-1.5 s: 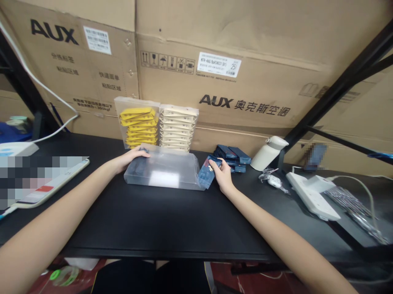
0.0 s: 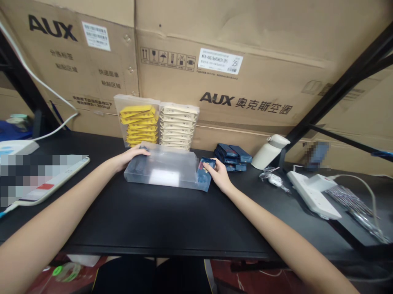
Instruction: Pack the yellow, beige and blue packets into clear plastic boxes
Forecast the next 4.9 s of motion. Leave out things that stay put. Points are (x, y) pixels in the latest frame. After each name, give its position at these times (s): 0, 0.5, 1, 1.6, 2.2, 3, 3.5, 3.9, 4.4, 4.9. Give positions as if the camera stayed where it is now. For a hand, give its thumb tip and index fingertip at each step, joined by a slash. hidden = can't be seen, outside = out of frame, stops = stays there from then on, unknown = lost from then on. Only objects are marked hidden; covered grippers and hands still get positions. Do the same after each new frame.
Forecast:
right hand: (203, 163)/(206, 165) (203, 163)/(206, 165) (202, 164)/(205, 165) (203, 163)/(206, 164) (208, 160)/(210, 162) (214, 157)/(215, 160) (210, 158)/(213, 162) (205, 162)/(209, 165) (204, 163)/(207, 166) (203, 164)/(206, 166)

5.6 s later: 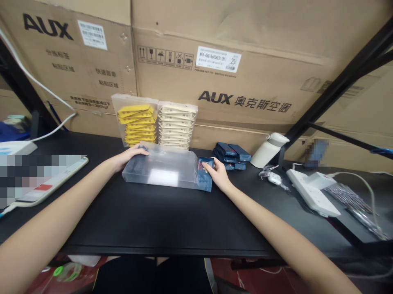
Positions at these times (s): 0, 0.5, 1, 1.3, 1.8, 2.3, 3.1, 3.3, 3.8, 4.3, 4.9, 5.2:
blue packet: (205, 175) (205, 175) (205, 175) (205, 175) (206, 174) (211, 169) (212, 167) (211, 166) (205, 167) (203, 169) (194, 174) (188, 175)
right hand: (202, 163)/(205, 165) (202, 163)/(205, 165) (202, 163)/(205, 165) (202, 163)/(205, 165) (203, 162)/(205, 164) (213, 156)/(217, 159) (213, 156)/(216, 158) (212, 155)/(214, 156) (207, 158)/(206, 157) (206, 162)/(204, 160) (202, 179)/(197, 171) (199, 180)/(191, 164)

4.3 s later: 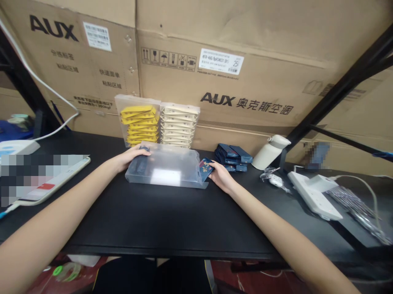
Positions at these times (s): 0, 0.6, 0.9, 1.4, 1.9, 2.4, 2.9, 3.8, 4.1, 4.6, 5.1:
clear plastic box: (165, 167) (167, 169) (167, 170) (177, 178) (196, 193) (201, 198) (202, 203) (205, 208) (205, 207) (205, 207) (205, 210)
blue packet: (204, 170) (196, 175) (189, 176) (182, 179) (185, 187) (186, 193) (186, 192) (182, 192) (189, 201) (185, 201) (185, 201)
left hand: (153, 154)/(152, 149) (153, 155)/(153, 149) (154, 155)/(153, 150) (162, 161)/(162, 153) (175, 171)/(176, 162) (180, 175)/(181, 165) (181, 178)/(181, 166) (184, 180)/(184, 168) (182, 180)/(183, 167) (184, 180)/(184, 169) (184, 181)/(185, 170)
right hand: (207, 163)/(205, 161) (204, 180)/(199, 172) (201, 181)/(192, 166) (195, 177)/(190, 164) (184, 202)/(180, 175) (188, 211)/(178, 178) (193, 196)/(189, 185) (189, 192)/(190, 183) (188, 186)/(188, 177) (193, 186)/(181, 172) (190, 191)/(185, 181)

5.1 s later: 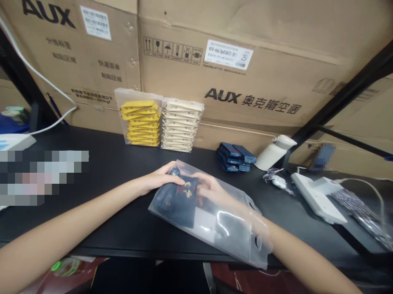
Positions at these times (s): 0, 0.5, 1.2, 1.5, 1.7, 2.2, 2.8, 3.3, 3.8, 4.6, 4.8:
clear plastic box: (208, 212) (205, 211) (182, 172) (182, 174) (183, 174) (178, 171) (168, 161) (169, 160) (172, 160) (178, 168) (180, 168)
blue packet: (186, 202) (183, 196) (154, 170) (153, 171) (154, 170) (152, 168) (143, 160) (144, 160) (147, 160) (152, 167) (154, 168)
blue packet: (232, 150) (232, 150) (232, 150) (232, 150) (233, 151) (233, 150) (220, 159) (220, 161) (209, 156) (193, 171) (186, 171)
left hand: (186, 181)/(187, 169) (185, 179)/(184, 168) (166, 157)/(164, 147) (166, 158)/(165, 149) (166, 158)/(166, 150) (163, 156)/(162, 148) (154, 150)/(152, 145) (155, 149)/(152, 145) (155, 149)/(153, 145) (162, 155)/(160, 149) (164, 155)/(162, 149)
right hand: (191, 191)/(187, 180) (190, 186)/(195, 189) (224, 159)/(221, 162) (225, 158)/(228, 148) (227, 158)/(227, 151) (250, 148)/(248, 144) (227, 151)/(228, 152) (225, 154)/(225, 156) (218, 160)/(219, 154) (209, 169)/(204, 168) (211, 167)/(200, 171)

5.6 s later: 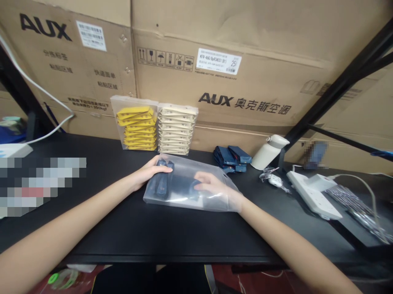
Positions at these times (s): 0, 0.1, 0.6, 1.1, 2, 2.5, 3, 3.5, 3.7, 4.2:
clear plastic box: (191, 185) (191, 184) (191, 184) (190, 181) (192, 191) (175, 173) (176, 174) (175, 170) (175, 168) (174, 167)
blue packet: (163, 182) (163, 182) (163, 181) (163, 180) (160, 186) (147, 171) (149, 172) (150, 170) stops
blue packet: (187, 185) (186, 182) (186, 181) (186, 174) (172, 189) (157, 173) (158, 174) (159, 171) (159, 169) (159, 167)
blue packet: (225, 155) (225, 155) (225, 155) (225, 155) (225, 155) (225, 155) (225, 155) (221, 157) (222, 160) (216, 165)
left hand: (172, 169)/(170, 161) (172, 169)/(170, 160) (172, 168)/(170, 160) (171, 166)/(168, 159) (176, 173)/(173, 157) (161, 161)/(159, 150) (163, 162)/(160, 152) (162, 159)/(158, 150) (161, 158)/(156, 150) (160, 157)/(155, 150)
right hand: (193, 188)/(195, 185) (195, 182)/(196, 179) (195, 181)/(204, 183) (199, 174)/(204, 177) (190, 193)/(184, 190) (222, 159)/(223, 154) (224, 160)/(221, 159) (236, 150)/(237, 150) (231, 151)/(234, 152) (217, 157)/(219, 157)

